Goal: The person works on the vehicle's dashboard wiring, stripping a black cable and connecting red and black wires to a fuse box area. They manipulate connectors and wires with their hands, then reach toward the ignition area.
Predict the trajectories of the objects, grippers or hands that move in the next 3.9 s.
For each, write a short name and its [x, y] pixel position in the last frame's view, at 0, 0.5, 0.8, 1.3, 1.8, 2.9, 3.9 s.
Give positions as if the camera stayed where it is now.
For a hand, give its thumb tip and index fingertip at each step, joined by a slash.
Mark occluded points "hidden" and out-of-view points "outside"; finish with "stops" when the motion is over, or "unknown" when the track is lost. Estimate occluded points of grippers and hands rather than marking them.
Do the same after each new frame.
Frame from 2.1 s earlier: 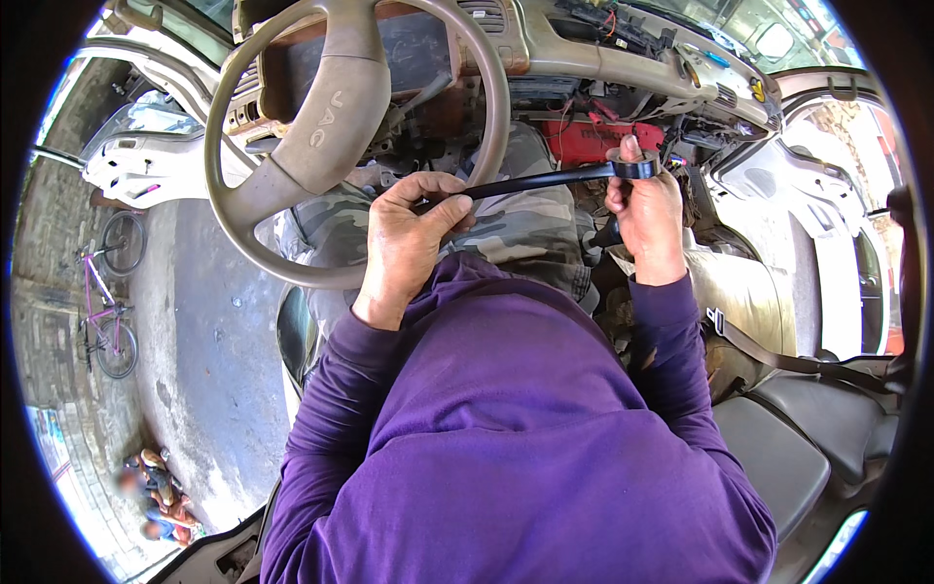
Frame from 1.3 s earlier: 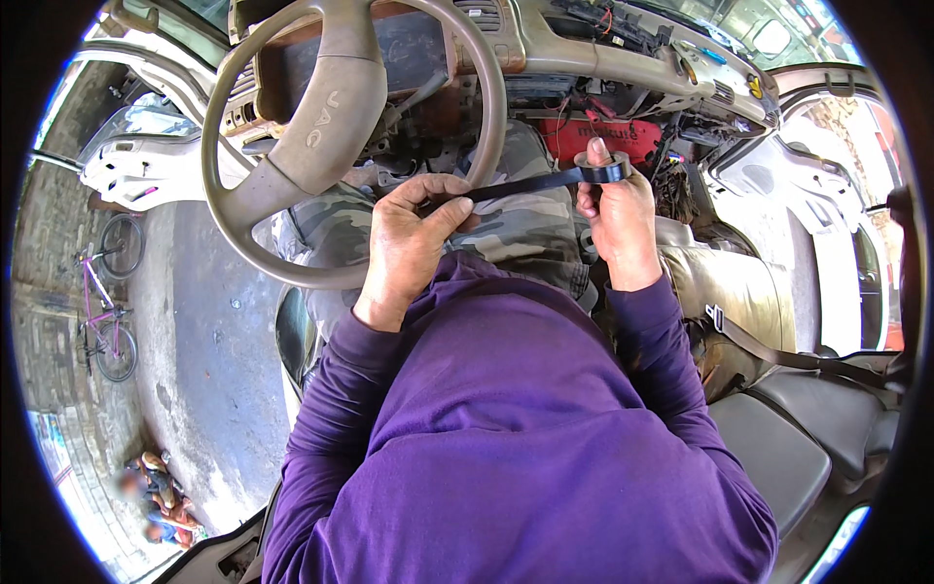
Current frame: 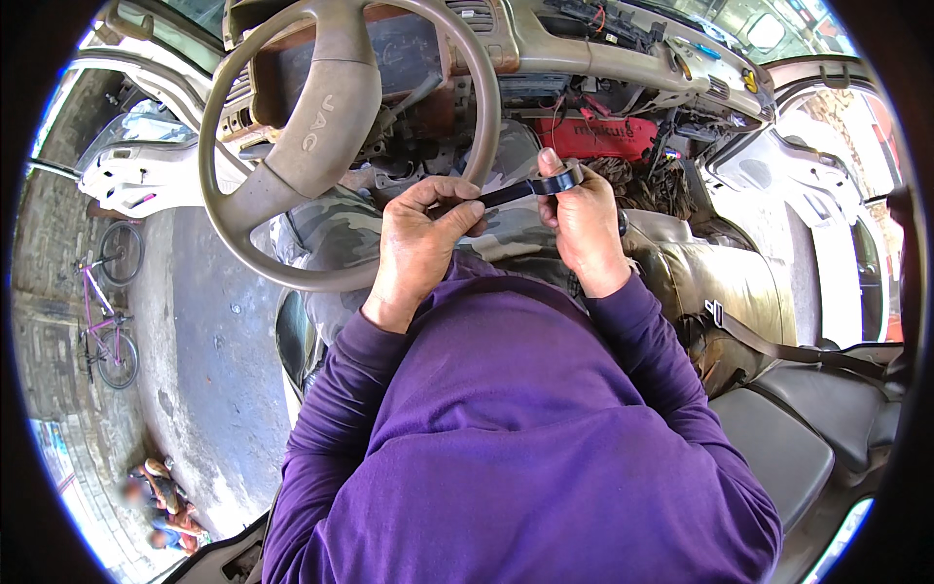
black electrical tape roll: [556, 181] [544, 187] [536, 187] [515, 190] [500, 198] [750, 162] [721, 160]
small wound spool of black tape: [452, 206] [459, 210] [460, 204] [460, 203] [456, 208] [351, 206] [364, 194]
left hand: [473, 208]/[474, 190] [485, 213]/[483, 193] [482, 207]/[481, 188] [483, 204]/[479, 190] [472, 210]/[463, 201] [349, 209]/[352, 191] [376, 197]/[377, 182]
right hand: [546, 152]/[547, 182] [530, 157]/[534, 194] [524, 158]/[527, 194] [499, 173]/[503, 200] [515, 203]/[509, 177] [745, 156]/[735, 146] [715, 144]/[703, 145]

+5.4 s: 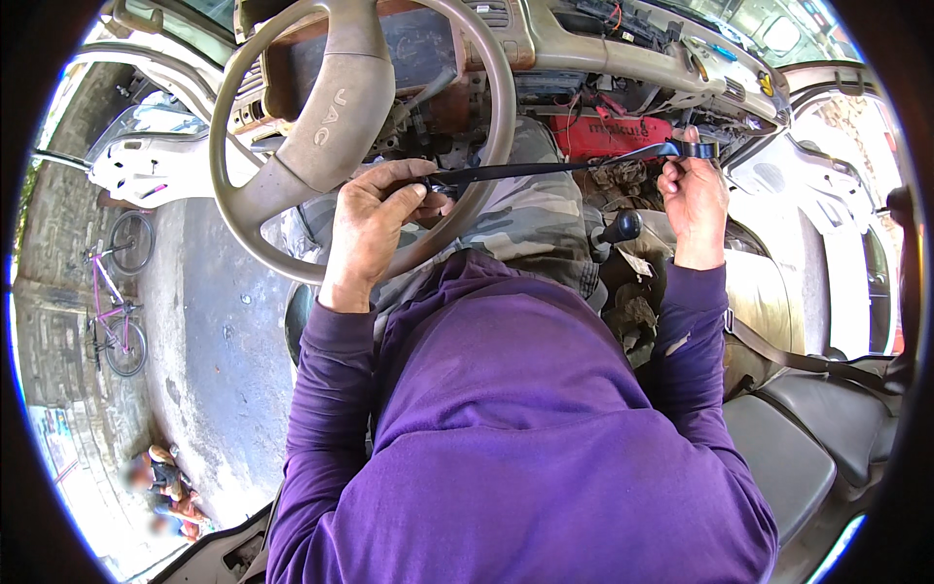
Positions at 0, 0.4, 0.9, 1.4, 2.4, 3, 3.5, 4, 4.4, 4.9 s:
black electrical tape roll: [698, 150] [685, 150] [675, 149] [656, 147] [629, 149] [601, 157] [583, 163] [565, 168] [552, 174] [537, 178]
small wound spool of black tape: [430, 182] [434, 182] [431, 186] [435, 191] [455, 187] [457, 192] [462, 189] [471, 188] [479, 187] [481, 188]
left hand: [426, 186]/[428, 171] [438, 189]/[433, 171] [449, 193]/[448, 175] [459, 191]/[458, 177] [475, 189]/[475, 173] [480, 194]/[478, 178] [482, 190]/[482, 176] [492, 196]/[490, 179] [497, 196]/[499, 180] [500, 194]/[498, 180]
right hand: [691, 132]/[675, 136] [679, 131]/[666, 136] [671, 130]/[656, 135] [647, 126]/[637, 135] [623, 127]/[614, 145] [598, 134]/[587, 150] [573, 139]/[565, 154] [556, 145]/[549, 160] [541, 149]/[543, 170] [524, 159]/[524, 178]

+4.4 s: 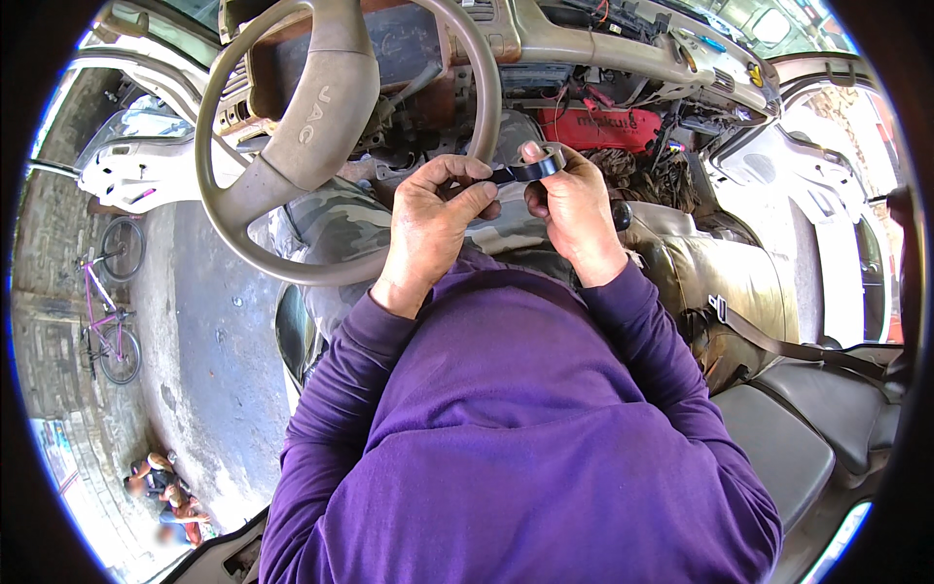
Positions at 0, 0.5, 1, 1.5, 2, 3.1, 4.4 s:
black electrical tape roll: [540, 166] [524, 170] [507, 171] [682, 146] [765, 160] [746, 154] [720, 152]
small wound spool of black tape: [466, 181] [468, 182] [477, 181] [383, 202] [297, 210] [343, 197] [389, 184]
left hand: [484, 190]/[487, 174] [488, 188]/[485, 174] [483, 188]/[476, 175] [402, 204]/[392, 192] [307, 207]/[304, 194] [359, 201]/[357, 185] [396, 190]/[391, 176]
right hand: [528, 142]/[531, 163] [511, 152]/[512, 172] [508, 185]/[493, 162] [674, 135]/[670, 136] [759, 161]/[758, 149] [743, 134]/[731, 131] [713, 132]/[702, 133]

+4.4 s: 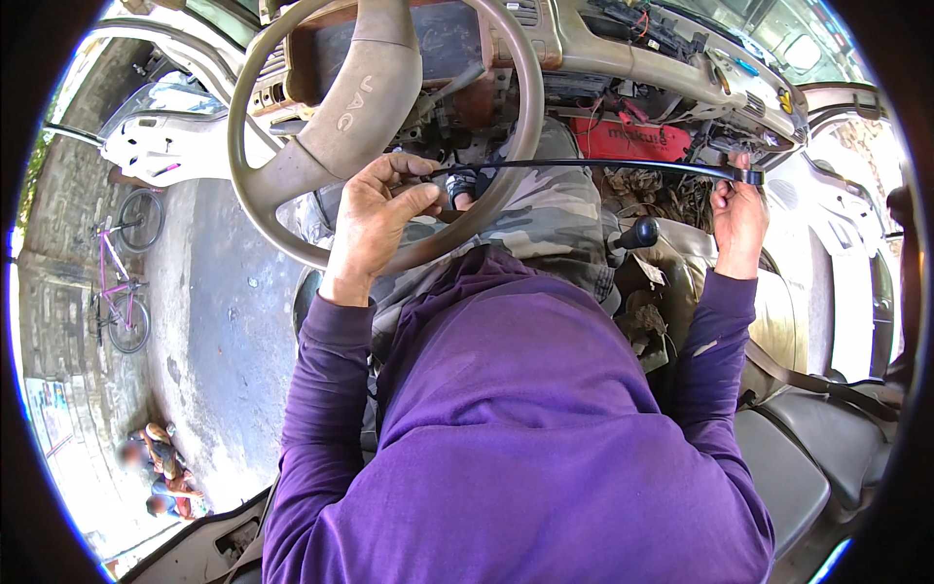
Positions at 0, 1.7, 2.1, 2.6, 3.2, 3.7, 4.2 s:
black electrical tape roll: [749, 177] [713, 162] [704, 161] [682, 160] [657, 162] [651, 162] [641, 163]
small wound spool of black tape: [426, 178] [465, 176] [468, 176] [467, 185] [484, 181] [499, 184] [498, 183]
left hand: [433, 184]/[429, 171] [470, 177]/[467, 167] [479, 182]/[477, 169] [488, 189]/[489, 173] [502, 190]/[498, 174] [508, 188]/[506, 173] [513, 188]/[507, 176]
right hand: [743, 157]/[733, 156] [708, 140]/[696, 143] [697, 140]/[685, 143] [679, 136]/[666, 144] [653, 135]/[642, 147] [646, 136]/[637, 153] [631, 138]/[620, 148]

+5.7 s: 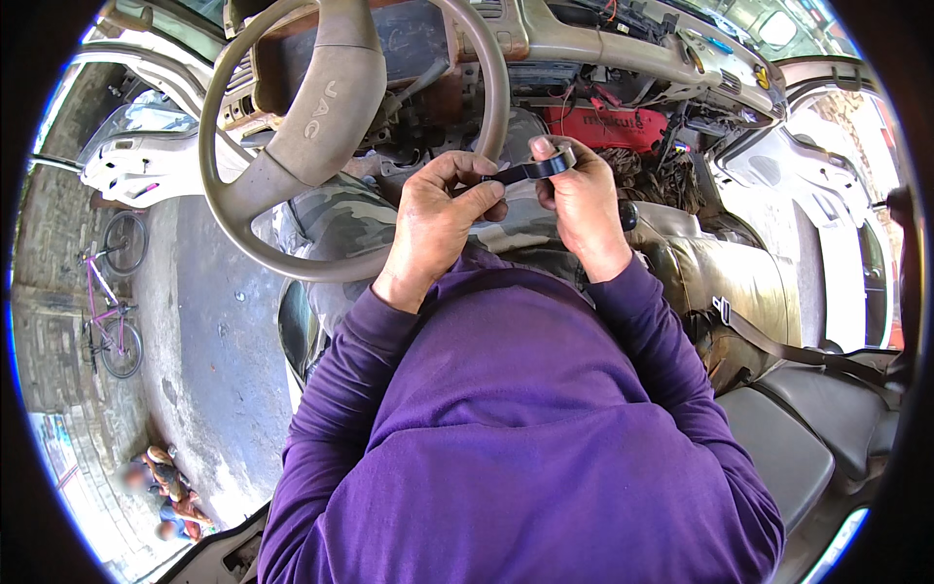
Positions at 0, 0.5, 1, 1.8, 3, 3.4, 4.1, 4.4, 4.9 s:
black electrical tape roll: [553, 162] [534, 169] [514, 157] [588, 74] [690, 160] hidden hidden hidden hidden
small wound spool of black tape: [479, 181] [476, 177] [466, 154] [571, 47] hidden hidden outside [611, 0] [614, 32]
left hand: [490, 189]/[490, 169] [486, 185]/[485, 167] [478, 160]/[478, 147] [566, 55]/[587, 36] [669, 77]/[663, 72] outside outside/[618, 2] outside/[616, 2] [592, 23]/[590, 23]
right hand: [538, 139]/[533, 150] [519, 151]/[515, 158] [509, 157]/[508, 134] [578, 92]/[585, 57] [683, 169]/[685, 161] [680, 300]/[697, 290] outside/[608, 0] [610, 2]/[606, 1] [610, 32]/[619, 37]

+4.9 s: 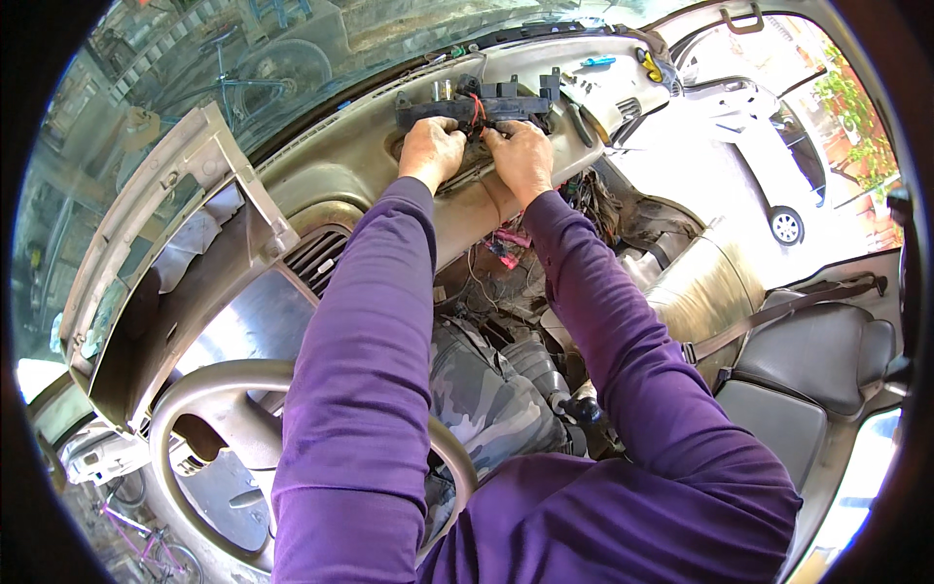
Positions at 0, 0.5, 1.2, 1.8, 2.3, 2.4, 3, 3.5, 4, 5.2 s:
small wound spool of black tape: [487, 128] [484, 136] [470, 137] [468, 131] [476, 133] [476, 132] [472, 132] [468, 130] [474, 131] [477, 128]
left hand: [459, 133]/[455, 126] [461, 147]/[469, 134] [463, 138]/[467, 136] [463, 134]/[471, 139] [467, 135]/[461, 135] [471, 135]/[467, 134] [470, 134]/[466, 134] [475, 136]/[472, 132] stops
right hand: [485, 134]/[495, 130] [478, 145]/[488, 138] [476, 149]/[476, 139] [472, 136]/[478, 133] [482, 137]/[480, 132] [485, 138]/[480, 133] [476, 132]/[483, 133] [481, 123]/[484, 132] [478, 134]/[482, 132] [481, 126]/[487, 127]

